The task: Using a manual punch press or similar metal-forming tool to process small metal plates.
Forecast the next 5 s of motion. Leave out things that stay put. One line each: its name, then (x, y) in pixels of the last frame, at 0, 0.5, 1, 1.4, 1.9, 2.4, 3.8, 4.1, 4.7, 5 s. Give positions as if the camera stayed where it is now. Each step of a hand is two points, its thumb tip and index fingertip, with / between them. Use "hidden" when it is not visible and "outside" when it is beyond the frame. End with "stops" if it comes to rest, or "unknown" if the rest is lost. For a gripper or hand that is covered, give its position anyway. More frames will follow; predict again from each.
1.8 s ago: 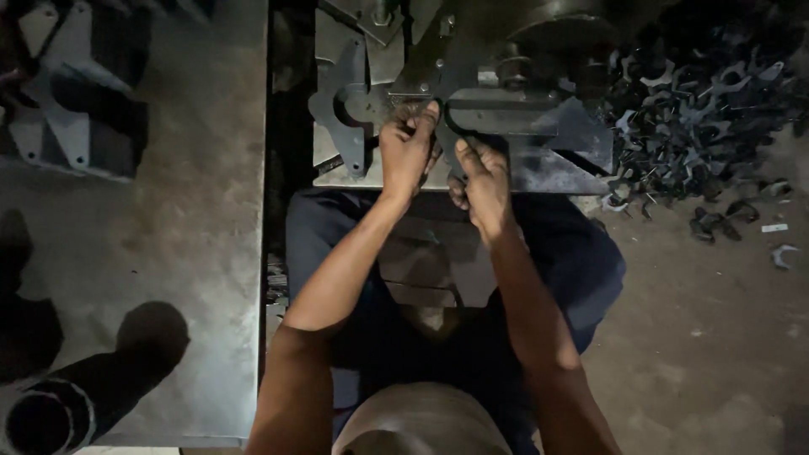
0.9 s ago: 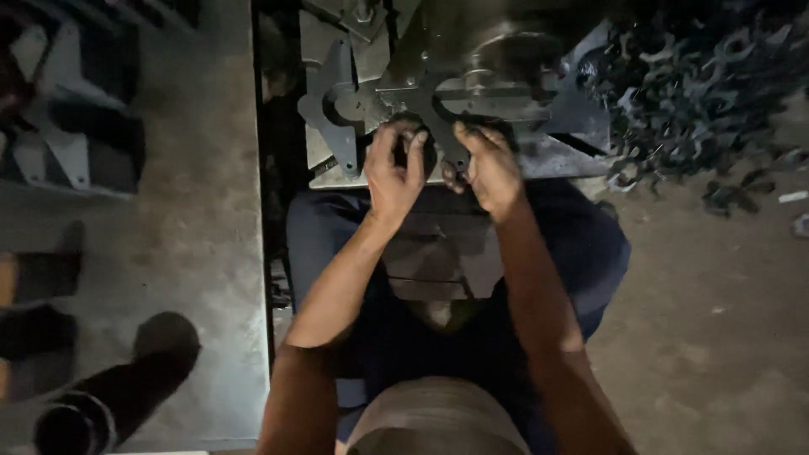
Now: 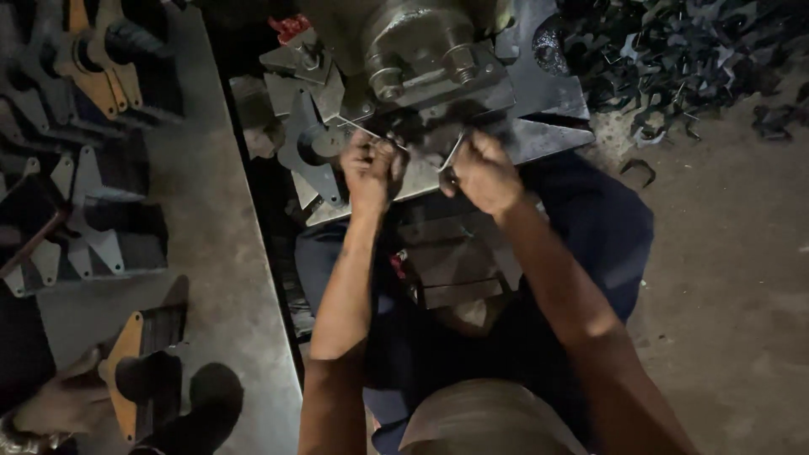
gray notched metal plate: (420, 136) (404, 128) (398, 121) (395, 122) (402, 117) (426, 129) (368, 260) hidden hidden hidden
gray notched metal plate: (291, 148) (291, 148) (291, 148) (291, 148) (291, 148) (291, 148) (291, 148) (291, 148) (290, 129) (306, 119)
left hand: (391, 141)/(388, 149) (401, 158)/(402, 137) (394, 161)/(396, 154) (390, 157)/(392, 152) (396, 153)/(394, 151) (395, 146)/(386, 139) (404, 154)/(400, 148) (391, 159)/(381, 144) (304, 131)/(279, 131) (286, 127)/(275, 141)
right hand: (467, 135)/(447, 137) (432, 140)/(426, 126) (431, 143)/(428, 131) (427, 140)/(424, 119) (437, 112)/(440, 82) (462, 175)/(455, 171) (405, 247)/(400, 245) (490, 192)/(491, 186) (464, 212)/(461, 217) (442, 218)/(439, 222)

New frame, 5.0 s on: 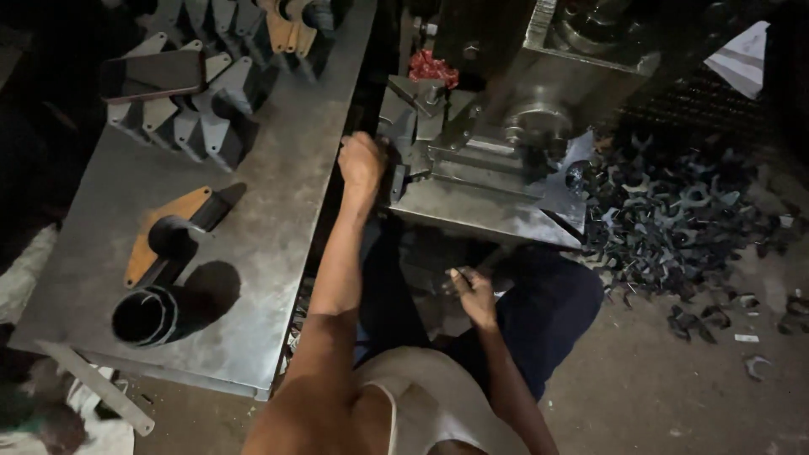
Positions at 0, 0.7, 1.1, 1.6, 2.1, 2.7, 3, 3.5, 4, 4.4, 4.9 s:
gray notched metal plate: (397, 142) (451, 183) (461, 199) (467, 183) (463, 174) (485, 182) (468, 187) (468, 177) (455, 179) (460, 178) (476, 174)
gray notched metal plate: hidden (387, 151) (387, 151) (387, 151) (387, 151) (387, 151) (387, 151) (387, 151) (387, 151) (387, 151) (376, 166)
left hand: (381, 138)/(365, 142) (440, 177)/(428, 182) (452, 191)/(443, 207) (455, 200)/(450, 204) (455, 197)/(451, 202) (475, 182)/(479, 160) (455, 175)/(454, 173) (466, 207)/(466, 206) (464, 211)/(461, 209) (382, 150)/(359, 141) (362, 162)/(353, 166)
right hand: (452, 272)/(447, 274) (484, 271)/(474, 285) (474, 224)/(468, 238) (480, 202)/(470, 216) (479, 195)/(470, 211) (505, 197)/(495, 196) (510, 202)/(506, 193) (503, 203)/(504, 181) (492, 207)/(498, 187) (496, 206)/(506, 182) (500, 201)/(509, 173)

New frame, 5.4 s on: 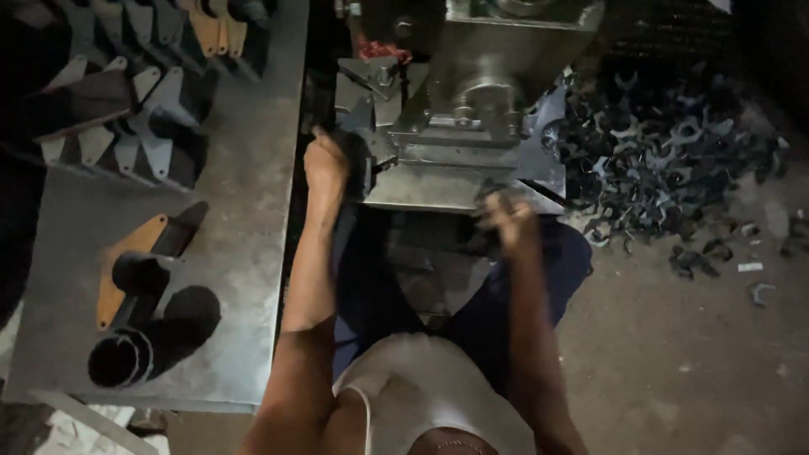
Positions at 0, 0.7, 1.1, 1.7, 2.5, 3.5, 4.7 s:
gray notched metal plate: (356, 143) (343, 136) (415, 186) (428, 195) (432, 202) (423, 159) (441, 167)
gray notched metal plate: hidden hidden (336, 144) (336, 144) (336, 144) (336, 144) (382, 176)
left hand: (321, 130)/(330, 149) (332, 131)/(326, 131) (405, 182)/(394, 177) (415, 201)/(409, 189) (416, 199)/(413, 185) (370, 160)/(369, 153) (372, 176)/(365, 182)
right hand: (490, 199)/(487, 208) (413, 228)/(410, 225) (431, 214)/(429, 232) (448, 179)/(439, 177) (473, 186)/(443, 196) (458, 181)/(457, 164) (452, 186)/(443, 164)

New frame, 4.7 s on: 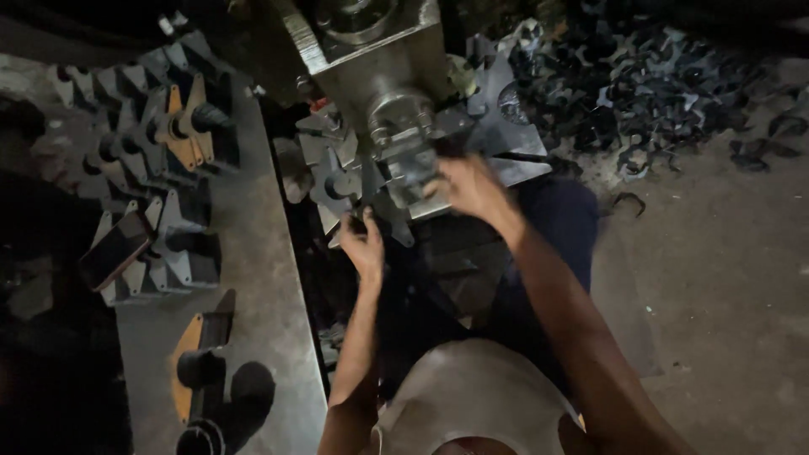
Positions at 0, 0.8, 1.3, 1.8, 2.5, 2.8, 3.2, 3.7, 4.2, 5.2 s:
gray notched metal plate: (377, 202) (363, 197) (357, 198) (357, 200) (357, 199) (357, 197) (356, 195) (372, 193) (396, 180) (402, 168)
left hand: (366, 208)/(365, 215) (361, 214)/(359, 216) (352, 213)/(351, 222) (354, 216)/(351, 216) (356, 215)/(354, 216) (357, 212)/(356, 216) (361, 209)/(362, 219) (369, 207)/(370, 216) (392, 181)/(396, 191) (411, 199)/(409, 203)
right hand: (435, 184)/(416, 168) (380, 323)/(356, 297) (480, 398)/(457, 376) (476, 436)/(452, 415) (476, 442)/(454, 423) (380, 351)/(363, 336) (374, 349)/(361, 336) (615, 119)/(619, 112) (425, 194)/(424, 208) (425, 172)/(436, 190)

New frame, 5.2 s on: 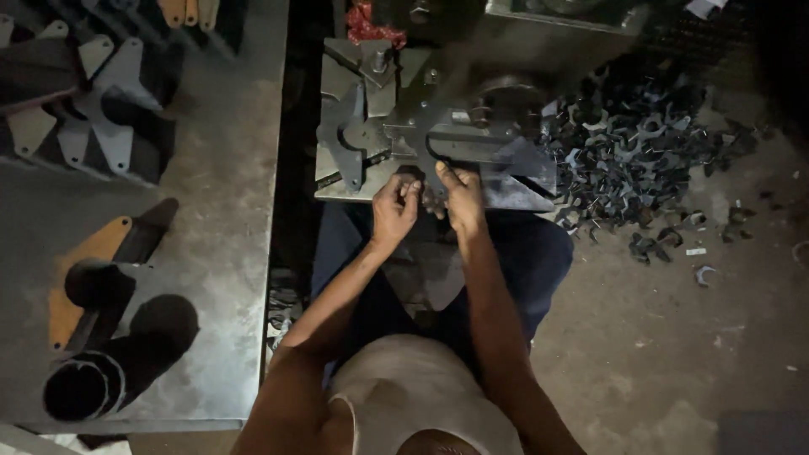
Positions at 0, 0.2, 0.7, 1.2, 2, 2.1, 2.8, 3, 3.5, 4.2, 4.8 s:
gray notched metal plate: (417, 144) (415, 141) (452, 152) (436, 149) (428, 152) (431, 148) (499, 197) (579, 191) hidden hidden hidden
gray notched metal plate: (329, 134) (329, 134) (329, 134) (329, 134) (329, 134) (329, 134) (331, 120) (344, 116) (391, 162) (400, 149) (443, 156)
left hand: (416, 181)/(411, 183) (413, 180)/(409, 181) (436, 157)/(439, 130) (429, 182)/(432, 172) (387, 179)/(385, 177) (372, 169)/(367, 168) (314, 119)/(299, 127) (318, 116)/(304, 117) (392, 165)/(391, 181) (396, 173)/(393, 174) (416, 142)/(414, 135)
right hand: (439, 161)/(440, 182) (437, 158)/(435, 174) (462, 165)/(450, 166) (441, 174)/(437, 170) (461, 169)/(458, 151) (466, 164)/(466, 145) (513, 196)/(518, 180) (593, 191)/(581, 176) (414, 188)/(405, 199) (421, 162)/(415, 178) (466, 164)/(453, 156)

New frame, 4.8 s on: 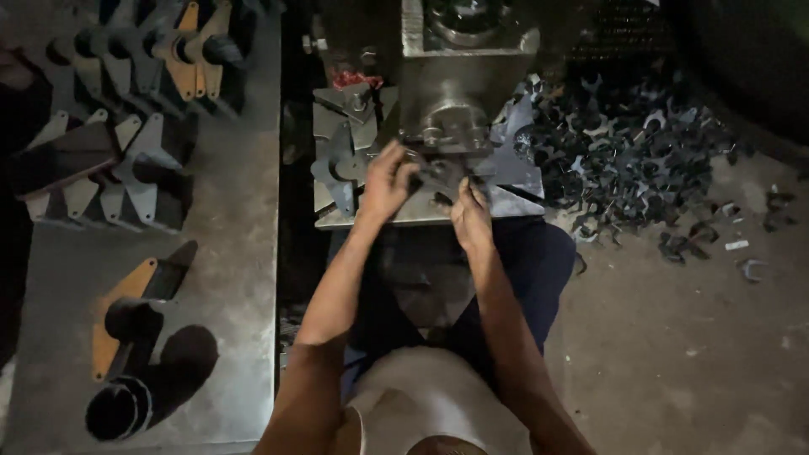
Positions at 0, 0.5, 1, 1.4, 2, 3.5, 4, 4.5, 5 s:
gray notched metal plate: (439, 172) (424, 173) (425, 177) (422, 175) hidden hidden hidden hidden hidden
gray notched metal plate: (322, 168) (322, 168) (322, 168) (328, 185) (349, 181) (442, 210) (396, 208) (404, 193) (378, 186)
left hand: (413, 164)/(410, 158) (432, 206)/(436, 199) (428, 209)/(430, 205) (320, 172)/(294, 181) (346, 191)/(339, 200) (427, 198)/(431, 177) (385, 198)/(385, 187) (394, 209)/(393, 205) (394, 208)/(393, 206)
right hand: (464, 178)/(452, 173) (446, 195)/(441, 189) (448, 198)/(445, 186) (447, 179)/(470, 150) (502, 188)/(510, 181) (418, 243)/(419, 231) (414, 222)/(406, 223) (408, 230)/(399, 211) (402, 202)/(408, 186)

